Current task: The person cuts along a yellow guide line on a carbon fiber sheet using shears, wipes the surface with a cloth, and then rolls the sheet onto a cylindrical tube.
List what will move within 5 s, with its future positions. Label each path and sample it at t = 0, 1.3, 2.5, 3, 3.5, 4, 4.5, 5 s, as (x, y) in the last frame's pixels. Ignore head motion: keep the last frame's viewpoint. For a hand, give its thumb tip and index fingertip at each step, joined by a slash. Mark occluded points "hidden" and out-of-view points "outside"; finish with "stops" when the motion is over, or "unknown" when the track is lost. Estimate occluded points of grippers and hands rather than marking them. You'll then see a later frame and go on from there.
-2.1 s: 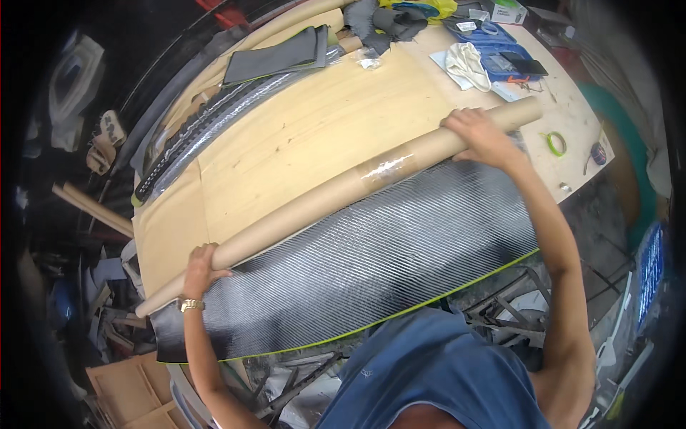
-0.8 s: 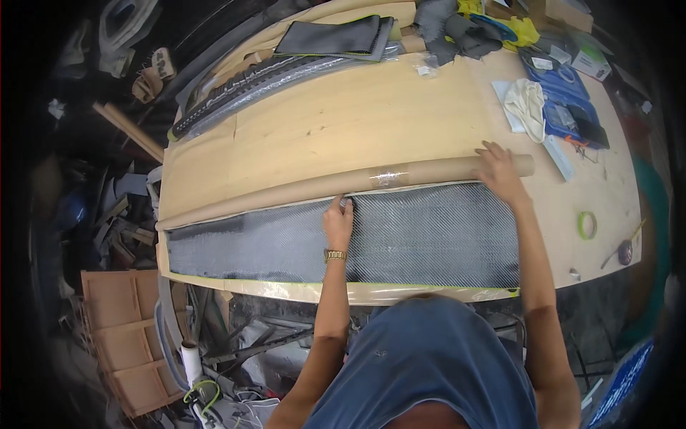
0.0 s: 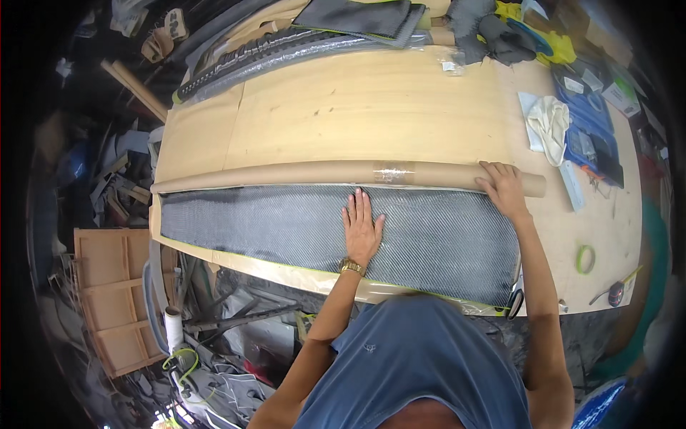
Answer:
long brown cardboard tube: (338, 173) (392, 161) (380, 169) (383, 170) (381, 167) (387, 166) (312, 164) (292, 168)
carbon fiber sheet with yellow edge: (334, 230) (374, 227) (373, 232) (376, 233) (383, 234) (341, 220) stops
right hand: (481, 181)/(484, 163) (513, 196)/(521, 193) (520, 195)/(527, 169) (517, 191)/(525, 165) (517, 185)/(523, 156) (521, 190)/(528, 162) (465, 179)/(460, 154) (354, 197)/(348, 178)

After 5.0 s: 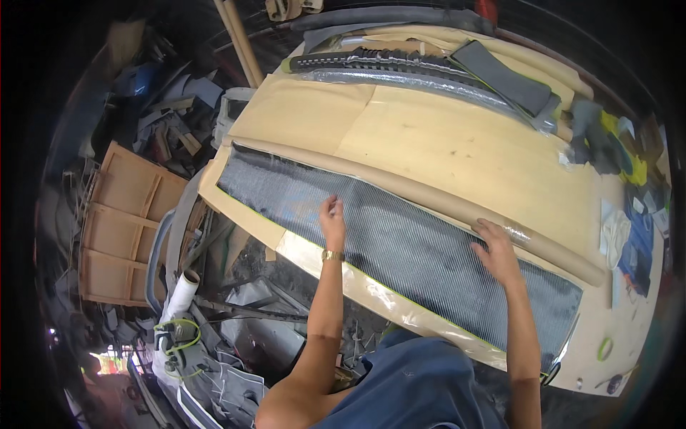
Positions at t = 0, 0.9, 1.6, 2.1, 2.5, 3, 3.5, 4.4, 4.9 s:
long brown cardboard tube: (423, 195) (391, 187) (368, 193) (362, 188) (356, 188) (357, 185) (346, 175) (314, 169) (305, 166)
carbon fiber sheet with yellow edge: (397, 245) (395, 250) (363, 238) stops
left hand: (340, 201)/(335, 198) (319, 253)/(321, 260) (344, 237)/(345, 217) (367, 235)/(364, 208) (369, 236)/(365, 211) (372, 234)/(367, 211) (373, 236)/(370, 212) (281, 203)/(274, 188) (282, 188)/(277, 171)
right hand: (475, 247)/(476, 229) (436, 211)/(448, 195) (425, 228)/(438, 207) (427, 224)/(439, 207) (424, 229)/(433, 206) (432, 223)/(441, 207) (439, 211)/(446, 198) (364, 190)/(375, 176) (370, 191)/(381, 178)

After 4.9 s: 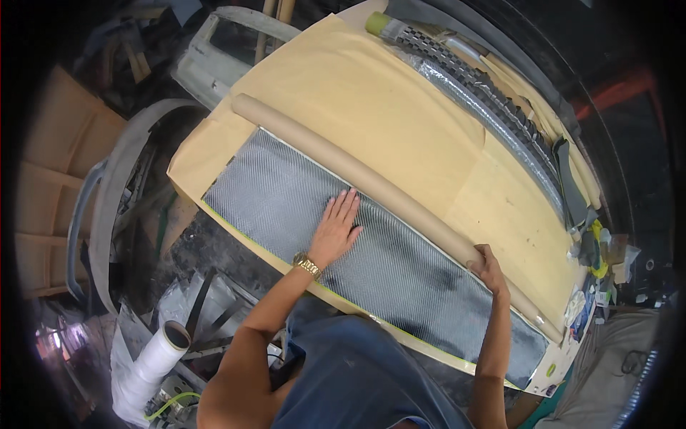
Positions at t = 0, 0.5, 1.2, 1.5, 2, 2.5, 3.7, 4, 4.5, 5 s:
long brown cardboard tube: (413, 213) (405, 211) (407, 210) (412, 201) (392, 195) (389, 197) (390, 198) (399, 199) (418, 208) (420, 202)
left hand: (361, 228)/(355, 198) (361, 236)/(356, 206) (365, 235)/(359, 206) (365, 234)/(359, 207) (264, 135)/(247, 127) (266, 134)/(266, 136) (278, 144)/(274, 131) (284, 146)/(274, 137) (291, 142)/(287, 140) (256, 132)/(258, 127)
right hand: (471, 263)/(476, 248) (466, 272)/(476, 250) (469, 268)/(475, 248) (478, 253)/(478, 239) (445, 246)/(453, 226) (412, 231)/(425, 205) (413, 226)/(421, 201) (419, 225)/(425, 200) (428, 224)/(433, 205) (433, 225)/(445, 200)

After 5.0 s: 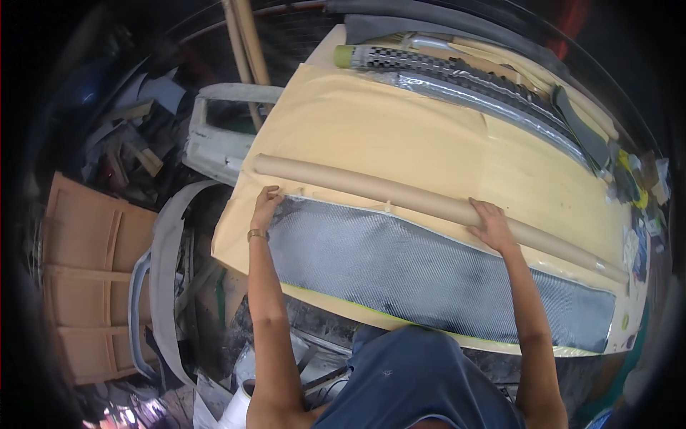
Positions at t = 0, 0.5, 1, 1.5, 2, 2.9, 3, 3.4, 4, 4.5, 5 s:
long brown cardboard tube: (450, 209) (532, 203) (476, 181) (474, 178) (473, 172) (490, 161) (492, 156) (507, 146) (558, 195) stops
carbon fiber sheet with yellow edge: (429, 277) (473, 265) (448, 244) (454, 246) (454, 246) (449, 250) (453, 253) (447, 255) (488, 265) (501, 284) (489, 270)
left hand: (283, 196)/(283, 191) (338, 241)/(330, 224) (365, 212)/(362, 203) (390, 188)/(385, 173) (400, 192)/(393, 174) (276, 203)/(258, 195) (269, 205)/(252, 196) (270, 191)/(262, 188) (229, 211)/(239, 212) (280, 243)/(294, 243) (323, 248)/(325, 249)
right hand: (469, 225)/(472, 198) (488, 200)/(486, 170) (488, 204)/(483, 170) (475, 196)/(477, 170) (478, 193)/(480, 168) (497, 182)/(501, 160) (486, 172)/(490, 148) (491, 150)/(490, 134) (546, 341)/(547, 345) (559, 334)/(552, 337) (572, 337)/(571, 334)

